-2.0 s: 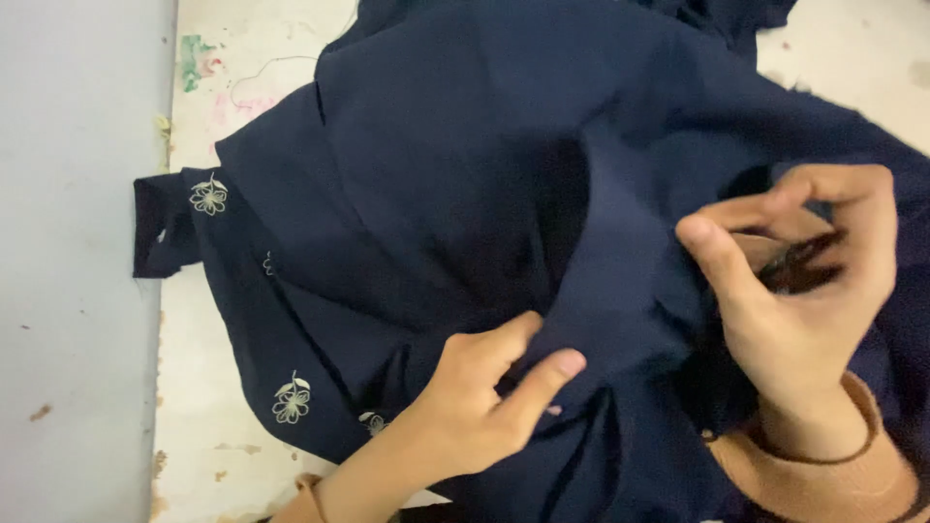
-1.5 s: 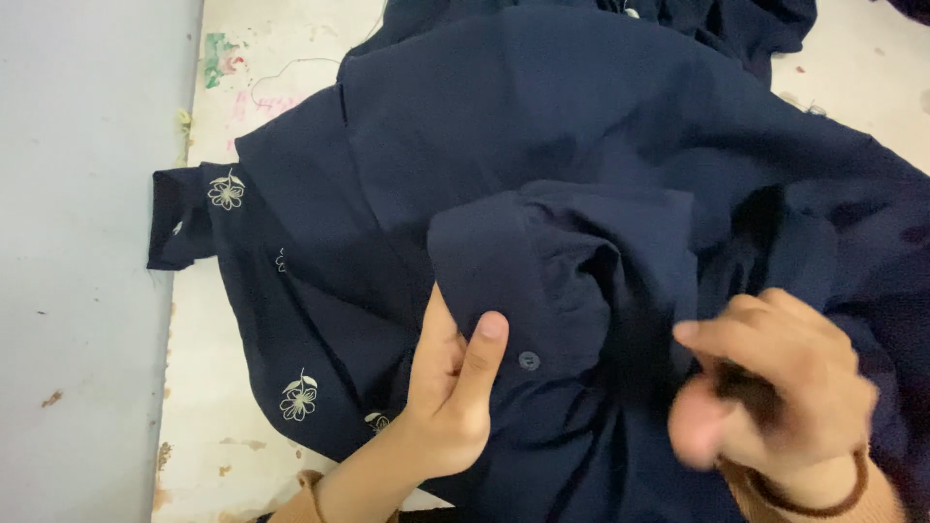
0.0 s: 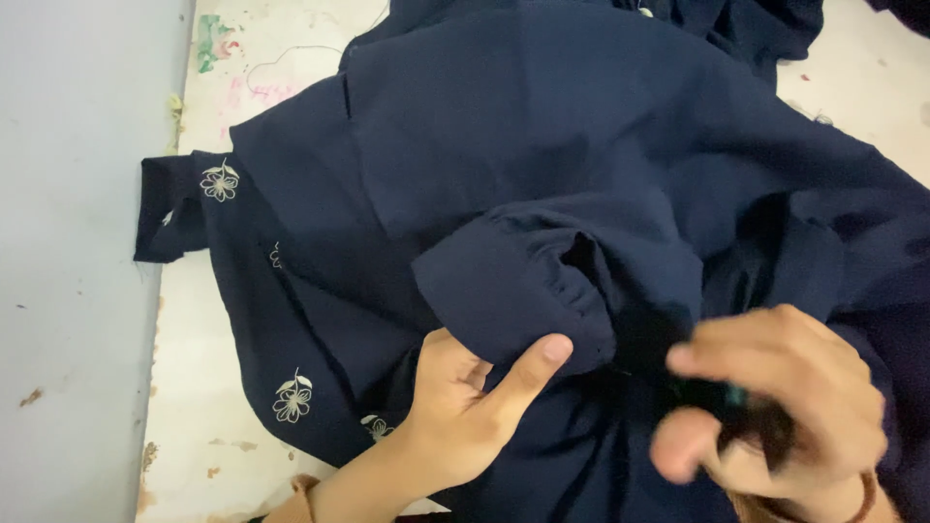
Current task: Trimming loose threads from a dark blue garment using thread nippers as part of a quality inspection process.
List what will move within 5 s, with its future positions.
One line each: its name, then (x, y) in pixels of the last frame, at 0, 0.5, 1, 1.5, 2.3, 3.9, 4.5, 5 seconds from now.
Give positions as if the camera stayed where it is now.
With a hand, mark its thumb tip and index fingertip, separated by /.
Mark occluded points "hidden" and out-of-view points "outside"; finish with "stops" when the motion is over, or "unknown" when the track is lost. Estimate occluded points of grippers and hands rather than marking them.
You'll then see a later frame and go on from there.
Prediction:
teal-handled thread nippers: (727, 401) (677, 351) (675, 420) (631, 441) (891, 398) (735, 366) (733, 396) (732, 420)
left hand: (558, 344)/(544, 376) (565, 349)/(476, 390) (570, 359)/(552, 357) (559, 365)/(558, 368) (576, 376)/(579, 373) (565, 368)/(572, 371) (542, 358)/(545, 361) (523, 347)/(527, 342)
right hand: (673, 422)/(681, 358) (663, 338)/(649, 338) (600, 372)/(617, 349) (612, 380)/(617, 366) (824, 341)/(777, 350) (742, 380)/(726, 344) (657, 479)/(634, 464) (640, 459)/(675, 373)

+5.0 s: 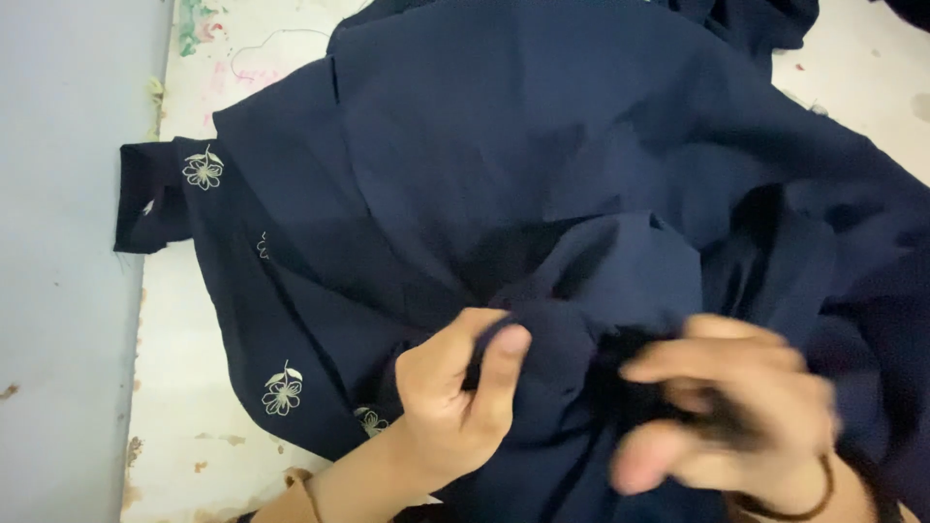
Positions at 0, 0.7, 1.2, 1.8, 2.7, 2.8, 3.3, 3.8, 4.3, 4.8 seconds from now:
dark blue garment with embroidered flowers: (541, 244) (545, 246) (535, 246) (542, 241) (537, 245) (549, 250) (551, 253) (553, 252) (546, 252) (571, 262)
teal-handled thread nippers: (727, 417) (697, 393) (719, 459) (701, 375) (720, 360) (714, 366) (736, 342) (809, 331) (714, 364) (606, 402)
left hand: (516, 343)/(520, 338) (542, 323)/(479, 372) (557, 331)/(525, 361) (566, 335)/(523, 363) (461, 270)/(472, 312) (453, 268)/(464, 306) (439, 265)/(450, 302) (434, 262)/(448, 301) (405, 247)/(422, 291) (503, 281)/(492, 298)
right hand: (633, 456)/(669, 369) (600, 395)/(622, 361) (658, 446)/(623, 427) (612, 352)/(650, 355) (626, 372)/(632, 320) (628, 345)/(626, 341) (640, 338)/(645, 300) (718, 283)/(690, 303) (647, 329)/(617, 326) (536, 394)/(567, 326)

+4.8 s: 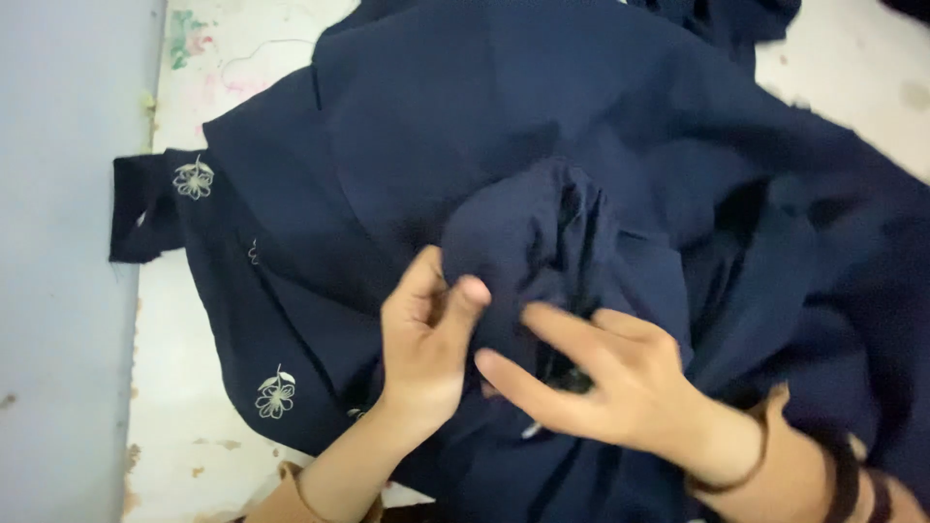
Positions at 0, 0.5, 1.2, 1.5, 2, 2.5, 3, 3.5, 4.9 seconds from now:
dark blue garment with embroidered flowers: (530, 250) (558, 248) (545, 236) (533, 238) (542, 235) (563, 235) (540, 234) (533, 222) (503, 222)
teal-handled thread nippers: (570, 385) (677, 319) (640, 394) (625, 339) (632, 344) (623, 293) (619, 323) (625, 305) (667, 352)
left hand: (464, 273)/(457, 291) (464, 315)/(502, 269) (450, 290)/(480, 269) (527, 329)/(523, 301) (527, 312)/(524, 296) (539, 302)/(540, 295) (551, 346)/(526, 332) (532, 328)/(537, 337) (507, 321)/(506, 320)
right hand: (504, 382)/(528, 313) (586, 296)/(571, 284) (585, 383)/(525, 359) (573, 309)/(552, 296) (544, 314)/(554, 302) (552, 295)/(548, 297) (540, 342)/(540, 334) (637, 307)/(596, 268) (579, 360)/(623, 374)

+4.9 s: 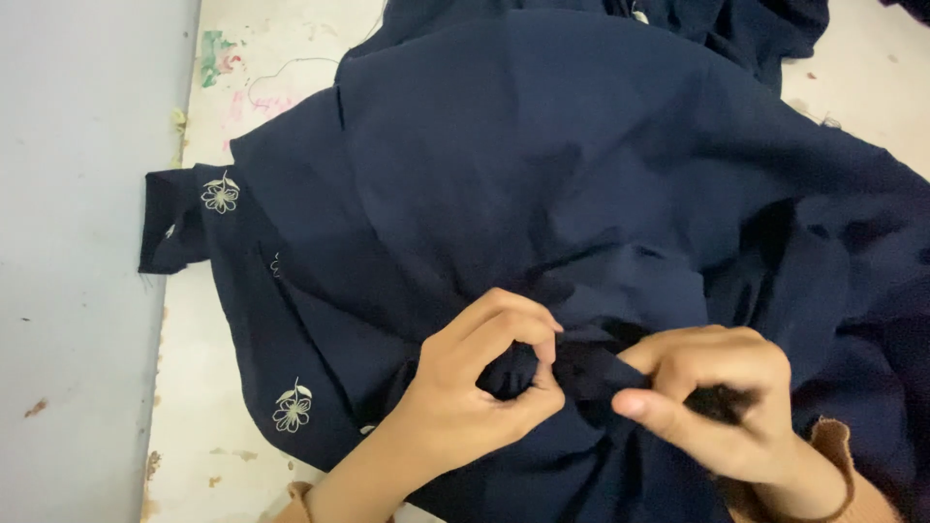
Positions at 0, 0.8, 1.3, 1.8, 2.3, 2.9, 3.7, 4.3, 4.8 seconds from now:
dark blue garment with embroidered flowers: (549, 259) (555, 262) (545, 261) (564, 259) (559, 256) (547, 253) (542, 254) (536, 254) (526, 252)
teal-handled thread nippers: (715, 404) (712, 359) (695, 361) (733, 396) (720, 382) (643, 337) (622, 351) (656, 422) (759, 420)
left hand: (547, 358)/(550, 359) (558, 358)/(582, 340) (567, 366)/(585, 367) (567, 361)/(582, 360) (591, 370)/(607, 363) (563, 353)/(581, 354) (572, 357)/(586, 353) (577, 354)/(576, 347) (568, 371)/(584, 366)
right hand: (622, 405)/(666, 421) (621, 358)/(606, 361) (624, 345)/(651, 393) (637, 373)/(631, 343) (632, 354)/(647, 348) (625, 346)/(615, 322) (620, 354)/(609, 344) (595, 372)/(605, 357) (689, 450)/(683, 409)

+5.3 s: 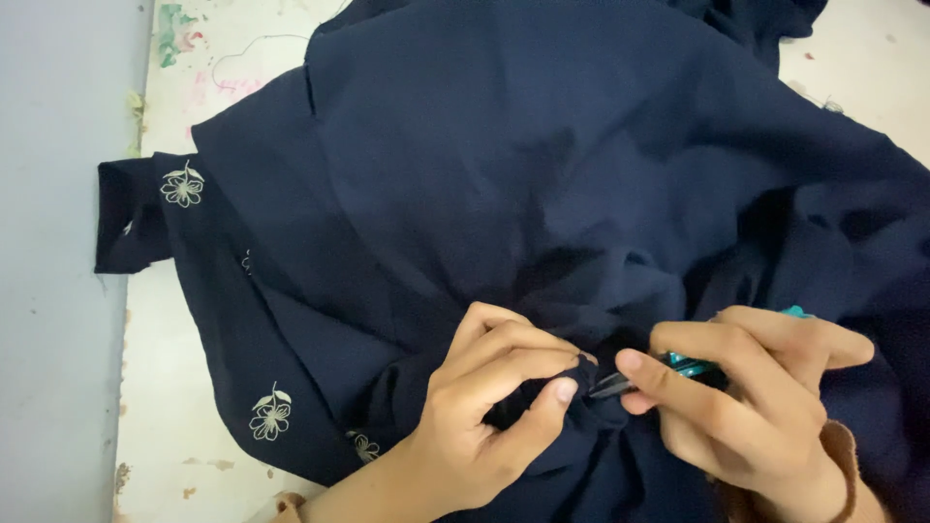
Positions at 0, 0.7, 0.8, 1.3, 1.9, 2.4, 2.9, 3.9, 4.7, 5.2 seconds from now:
dark blue garment with embroidered flowers: (526, 253) (530, 253) (531, 253) (535, 256) (541, 263) (515, 254) (519, 260) outside outside (647, 502)
teal-handled thread nippers: (677, 366) (700, 430) (697, 425) (695, 432) (744, 434) (674, 351) (735, 363) outside (819, 411) (729, 389)
left hand: (570, 378)/(584, 376) (568, 377)/(583, 375) (567, 378)/(585, 376) (573, 374)/(583, 367) (607, 396)/(614, 384) (567, 376)/(580, 368) (564, 374)/(587, 377) outside outside outside
right hand: (637, 377)/(625, 351) (618, 395)/(622, 372) (612, 391)/(615, 365) (614, 388)/(617, 374) (654, 404)/(664, 396) (646, 350)/(652, 361) (670, 412)/(665, 318) outside (733, 402)/(776, 358) unknown

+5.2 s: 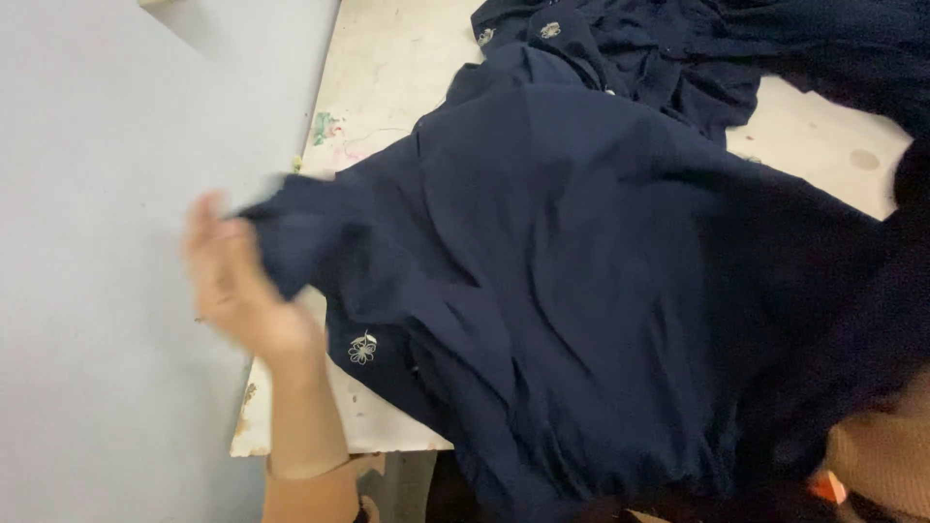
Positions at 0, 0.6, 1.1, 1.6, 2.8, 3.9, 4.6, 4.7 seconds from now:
dark blue garment with embroidered flowers: (596, 291) (557, 245) (568, 263) (593, 279) (555, 231) (528, 230) (540, 223) (546, 226)
teal-handled thread nippers: (660, 278) (603, 271) (758, 203) hidden (666, 238) (640, 268) (665, 279) (644, 284)
left hand: (243, 228)/(234, 205) (499, 238)/(478, 205) (446, 229)/(467, 215) (349, 303)/(377, 288) (523, 262)/(518, 276) (547, 283)/(537, 311) (531, 256)/(540, 282) (531, 263)/(548, 287)

